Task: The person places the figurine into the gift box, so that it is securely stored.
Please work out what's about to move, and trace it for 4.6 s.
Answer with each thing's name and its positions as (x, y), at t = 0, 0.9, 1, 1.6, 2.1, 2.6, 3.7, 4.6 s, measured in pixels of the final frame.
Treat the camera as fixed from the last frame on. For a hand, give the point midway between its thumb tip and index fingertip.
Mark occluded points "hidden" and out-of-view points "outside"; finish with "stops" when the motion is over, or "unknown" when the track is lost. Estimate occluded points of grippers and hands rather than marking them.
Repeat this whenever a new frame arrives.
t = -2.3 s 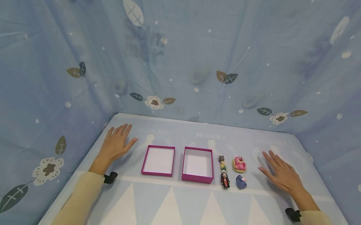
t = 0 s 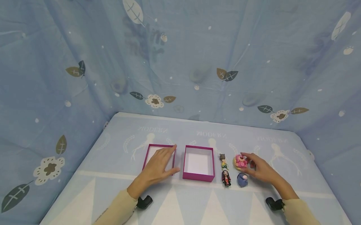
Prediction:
pink bear figurine on a yellow base: (241, 162) (241, 162) (241, 162) (241, 162) (241, 162) (241, 162) (240, 159) (231, 158)
left hand: (176, 157) (185, 166) stops
right hand: (241, 162) (239, 163) (239, 163) (239, 164) (239, 164) (240, 164) (239, 161) (230, 160)

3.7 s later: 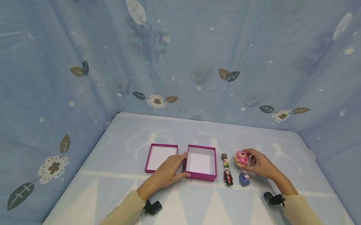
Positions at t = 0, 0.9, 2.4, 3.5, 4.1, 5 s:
pink bear figurine on a yellow base: (242, 159) (233, 158) (224, 156) (219, 155) (214, 155) (211, 154)
right hand: (241, 160) (232, 159) (222, 159) (216, 158) (212, 158) (210, 157)

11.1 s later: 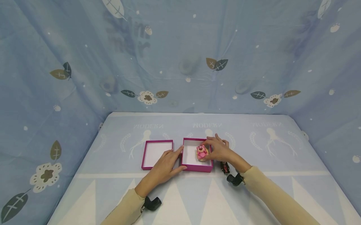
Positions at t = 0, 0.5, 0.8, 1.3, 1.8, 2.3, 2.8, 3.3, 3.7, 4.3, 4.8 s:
small blue figurine: hidden hidden hidden (240, 166) (240, 166) (240, 166) (240, 166) (239, 166) (239, 166) (235, 158) (228, 157)
right hand: (200, 154) (200, 154) (200, 153) (216, 145) (235, 159) (234, 165) (235, 167) (234, 167) (234, 168) (231, 159) (224, 159)

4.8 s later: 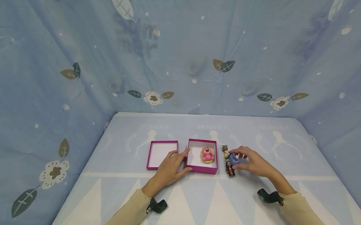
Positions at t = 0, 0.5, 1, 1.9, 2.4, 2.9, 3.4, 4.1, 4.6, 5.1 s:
small blue figurine: (234, 159) (235, 157) (234, 152) (227, 149) (221, 148) (216, 147) (212, 147) (207, 150) (206, 154) (207, 155)
right hand: (229, 161) (230, 158) (229, 154) (223, 151) (217, 150) (212, 149) (208, 150) (204, 153) (203, 156) (204, 159)

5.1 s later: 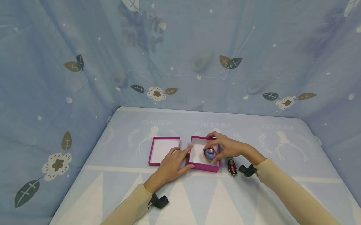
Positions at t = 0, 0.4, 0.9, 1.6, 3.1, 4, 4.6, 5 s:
small blue figurine: (210, 154) (209, 155) (208, 156) (208, 157) (208, 160) stops

